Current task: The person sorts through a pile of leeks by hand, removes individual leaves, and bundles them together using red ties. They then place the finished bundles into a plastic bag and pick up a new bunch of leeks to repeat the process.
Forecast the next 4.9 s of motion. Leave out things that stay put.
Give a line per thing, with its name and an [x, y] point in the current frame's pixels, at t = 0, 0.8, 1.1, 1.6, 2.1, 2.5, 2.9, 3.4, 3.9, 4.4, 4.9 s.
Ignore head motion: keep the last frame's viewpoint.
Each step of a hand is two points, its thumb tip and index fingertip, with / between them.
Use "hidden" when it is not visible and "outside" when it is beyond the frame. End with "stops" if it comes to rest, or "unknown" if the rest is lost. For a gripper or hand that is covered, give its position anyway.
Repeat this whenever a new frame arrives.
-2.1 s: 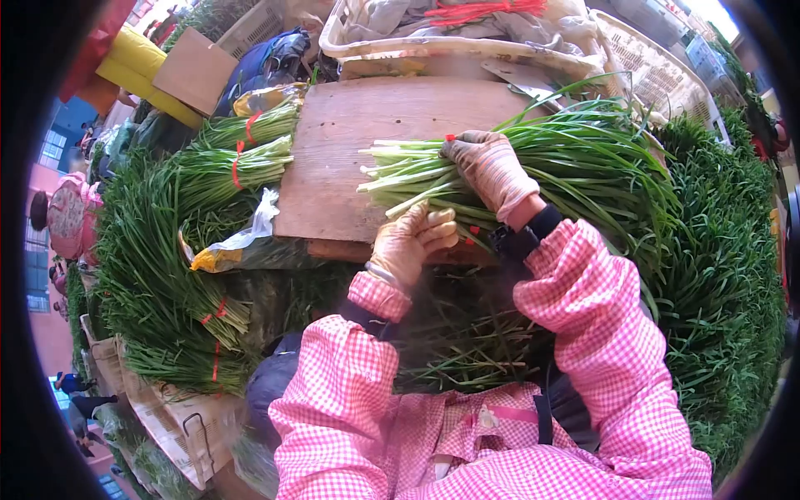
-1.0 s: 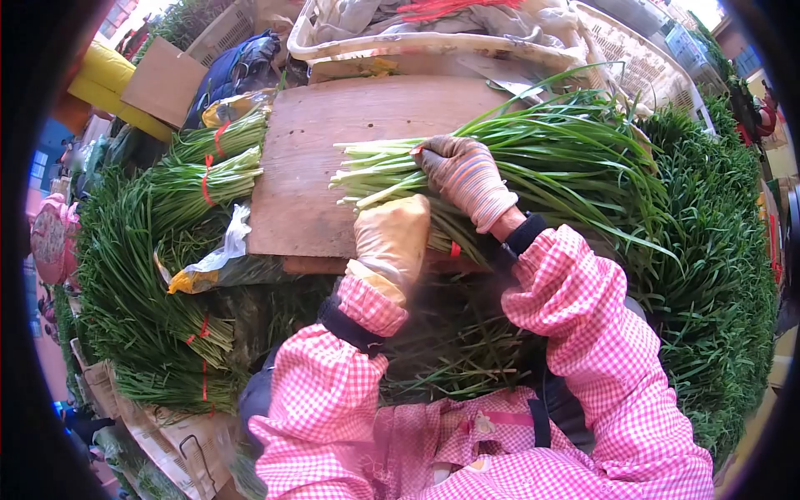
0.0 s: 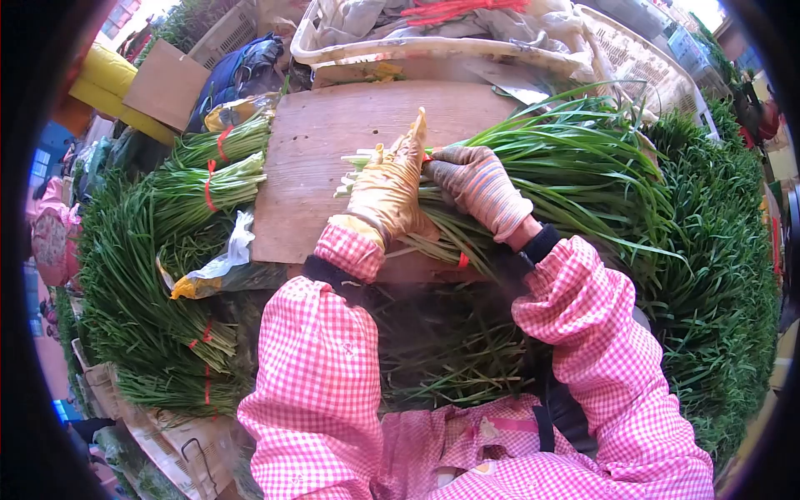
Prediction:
bundle of green leeks: [522, 181] [512, 187] [521, 194] [518, 193] [507, 198] [507, 197] [537, 177] [525, 172] [495, 183] [492, 195] [495, 194]
red tie: [428, 157] [437, 161] [438, 173] [437, 167] [439, 166] [438, 167] [450, 195] [440, 210] [453, 197] [450, 216] [457, 206]
left hand: [432, 234]/[419, 120] [434, 249]/[436, 143] [431, 261]/[438, 149] [434, 246]/[435, 150] [431, 242]/[433, 148] [432, 243]/[432, 148] [437, 230]/[431, 141] [450, 242]/[430, 147] [452, 244]/[423, 152] [457, 241]/[427, 163] [456, 242]/[437, 160]
right hand: [423, 165]/[418, 167] [497, 196]/[469, 187] [502, 208]/[478, 195] [466, 290]/[469, 269] [460, 269]/[453, 249] [449, 285]/[443, 268] [446, 148]/[443, 147] [424, 174]/[423, 166] [430, 130]/[432, 118] [429, 175]/[422, 166] [458, 190]/[457, 166]

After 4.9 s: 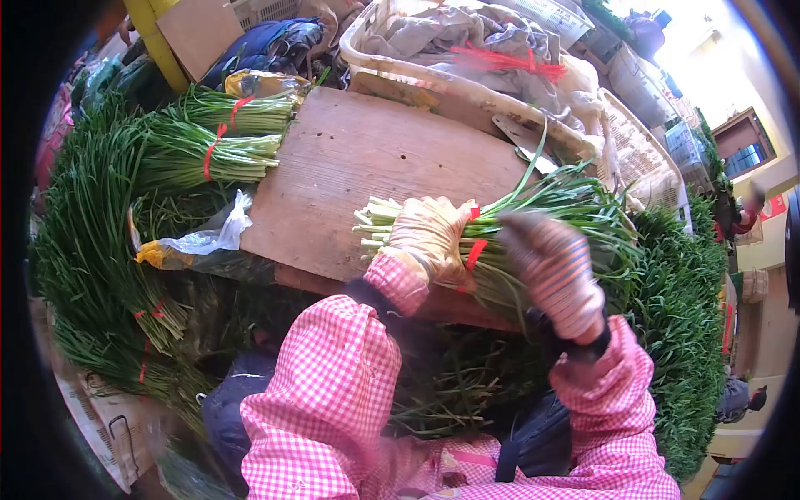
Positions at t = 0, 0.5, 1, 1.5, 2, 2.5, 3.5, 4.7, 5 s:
bundle of green leeks: [512, 250] [531, 233] [531, 233] [530, 238] [533, 240] [534, 240] [535, 242] [539, 256] [540, 252]
red tie: [475, 252] [473, 238] [474, 245] [473, 246] [471, 246] [470, 247] [468, 246] [481, 270] [480, 272]
left hand: [467, 285]/[466, 205] [467, 260]/[456, 218] [440, 207]/[422, 177] [399, 276]/[416, 287] [418, 263]/[423, 267] [409, 260]/[411, 258] [445, 286]/[447, 191] [280, 182]/[320, 174] [270, 187]/[307, 163]
right hand: [500, 242]/[504, 220] [465, 207]/[466, 198] [466, 202]/[466, 199] [466, 205]/[468, 198] [466, 203]/[466, 196] [466, 203]/[466, 196] [466, 203]/[468, 199] [480, 238]/[482, 230] [479, 240]/[482, 227]

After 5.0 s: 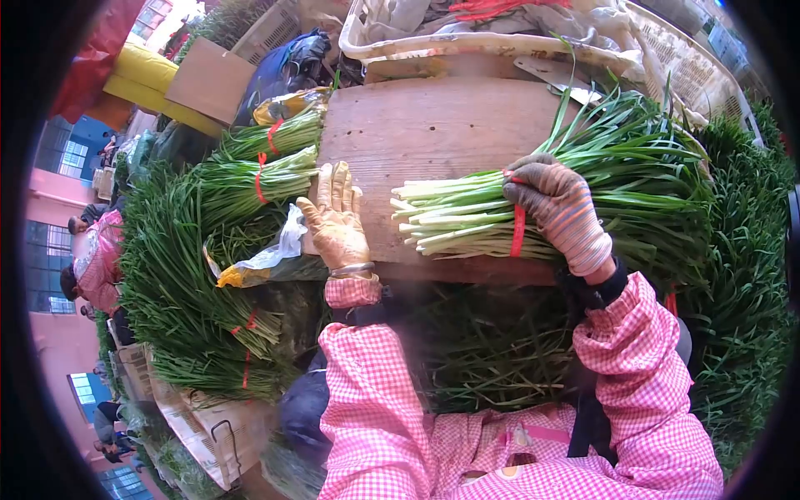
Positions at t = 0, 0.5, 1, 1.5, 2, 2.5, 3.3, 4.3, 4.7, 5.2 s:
bundle of green leeks: [581, 194] [589, 194] [601, 197] [611, 199] [605, 205] [596, 193] stops
red tie: [518, 229] [535, 229] [542, 228] [544, 221] [539, 215] [536, 210] [532, 206] [535, 210] [538, 208] [530, 175]
left hand: [301, 198]/[335, 165] [383, 182]/[411, 154] [395, 215]/[411, 178] [546, 239]/[506, 135] [542, 242]/[520, 173] [542, 252]/[522, 178] [542, 252]/[512, 188] [545, 254]/[513, 188] [542, 252]/[516, 186] [541, 245]/[510, 189]
right hand: [509, 195]/[509, 180] [523, 192]/[527, 182] [526, 186]/[531, 177] [529, 183]/[534, 176] [527, 211]/[529, 208] [523, 162]/[512, 135] [543, 200]/[524, 177] [512, 179]/[514, 175] [549, 223]/[552, 201] [548, 185]/[532, 154]

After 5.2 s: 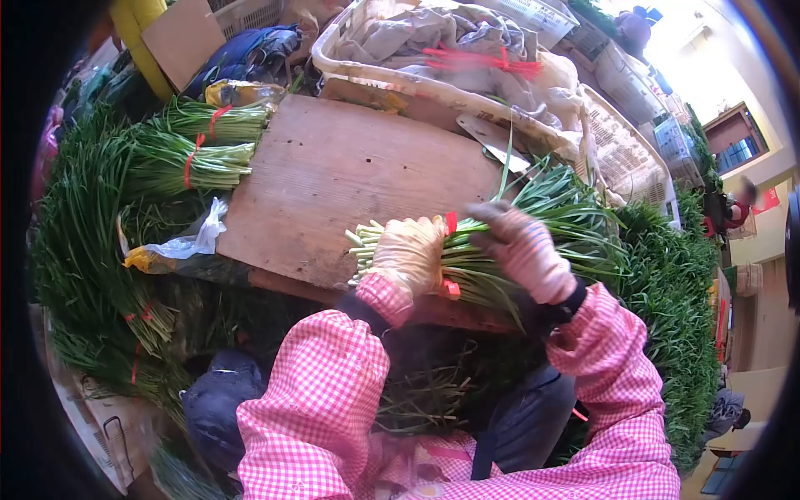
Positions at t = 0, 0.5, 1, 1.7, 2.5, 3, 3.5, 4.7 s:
bundle of green leeks: [506, 247] [509, 253] [505, 251] [518, 243] [498, 251] [497, 249] [495, 251] [317, 424]
red tie: [451, 225] [454, 230] [453, 231] [452, 265] [448, 281] [451, 275] [449, 283] [342, 373]
left hand: [449, 288]/[430, 234] [454, 295]/[435, 237] [442, 273]/[432, 231] [463, 272]/[461, 219] [461, 258]/[446, 236] [457, 255]/[453, 230] [457, 267]/[443, 213] [667, 392]/[633, 288]
right hand: [469, 238]/[463, 209] [523, 402]/[504, 391] [456, 288]/[452, 275] [455, 240]/[454, 234] [457, 262]/[466, 236] [450, 245]/[464, 240] [453, 256]/[465, 246] unknown

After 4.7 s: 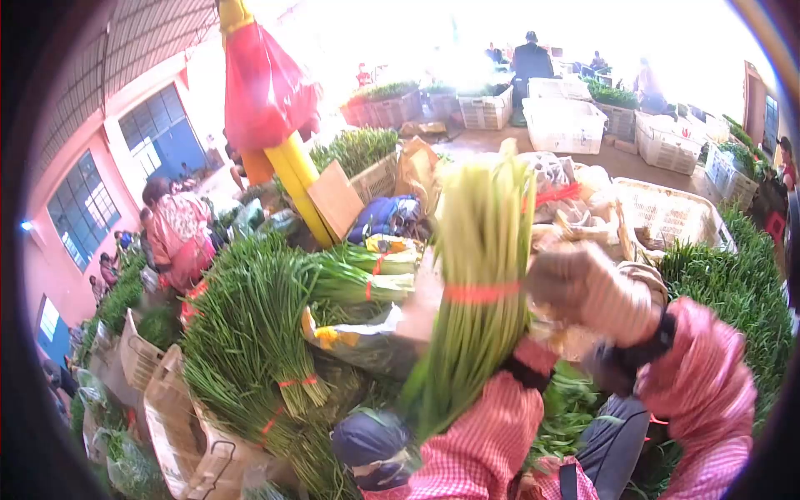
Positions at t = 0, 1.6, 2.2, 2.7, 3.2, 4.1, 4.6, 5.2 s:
bundle of green leeks: [472, 319] [341, 263] [354, 421] [452, 352] [484, 370] [448, 363] [466, 367] [473, 370]
red tie: [481, 292] [385, 304] [468, 469] [494, 432] [493, 430] [466, 429] [472, 434] [483, 442]
left hand: [588, 284]/[565, 263] [531, 296]/[558, 303] [433, 357]/[487, 360] [509, 342]/[530, 347] [472, 373]/[491, 370] [490, 378]/[493, 372] [500, 369]/[502, 368] [498, 354]/[494, 353]
right hand: [537, 296]/[523, 288] [443, 311]/[448, 302] [491, 441]/[493, 413] [522, 415]/[510, 383] [518, 409]/[517, 393] [514, 369]/[513, 350] [524, 382]/[531, 361] [528, 362]/[526, 350]

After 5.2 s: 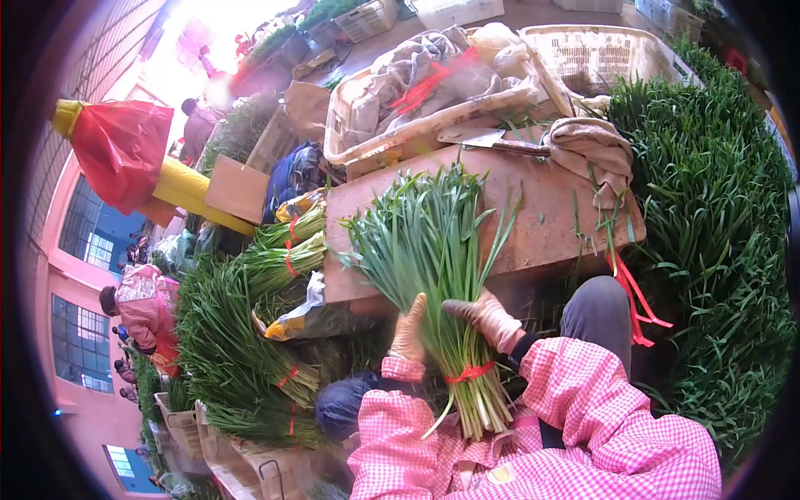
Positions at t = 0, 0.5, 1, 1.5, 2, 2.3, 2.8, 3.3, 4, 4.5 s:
bundle of green leeks: [440, 290] [495, 202] [225, 295] [265, 394] stops
red tie: [470, 372] [511, 321] [327, 351] [291, 393] stops
left hand: [418, 298]/[420, 293] [438, 304]/[384, 232] [221, 377]/[193, 363] [234, 403]/[232, 412] [373, 473]/[363, 478] [333, 445]/[325, 457] [337, 434]/[330, 441] [331, 439]/[321, 440] [316, 437]/[310, 441] [330, 419]/[321, 427]
right hand: [447, 306]/[447, 285] [533, 265]/[499, 251] [235, 356]/[225, 339] [244, 378]/[244, 362] [318, 390]/[320, 387] [325, 410]/[321, 420] [337, 429]/[333, 422] [327, 437]/[325, 424] [324, 431]/[320, 427] [323, 424]/[323, 423]

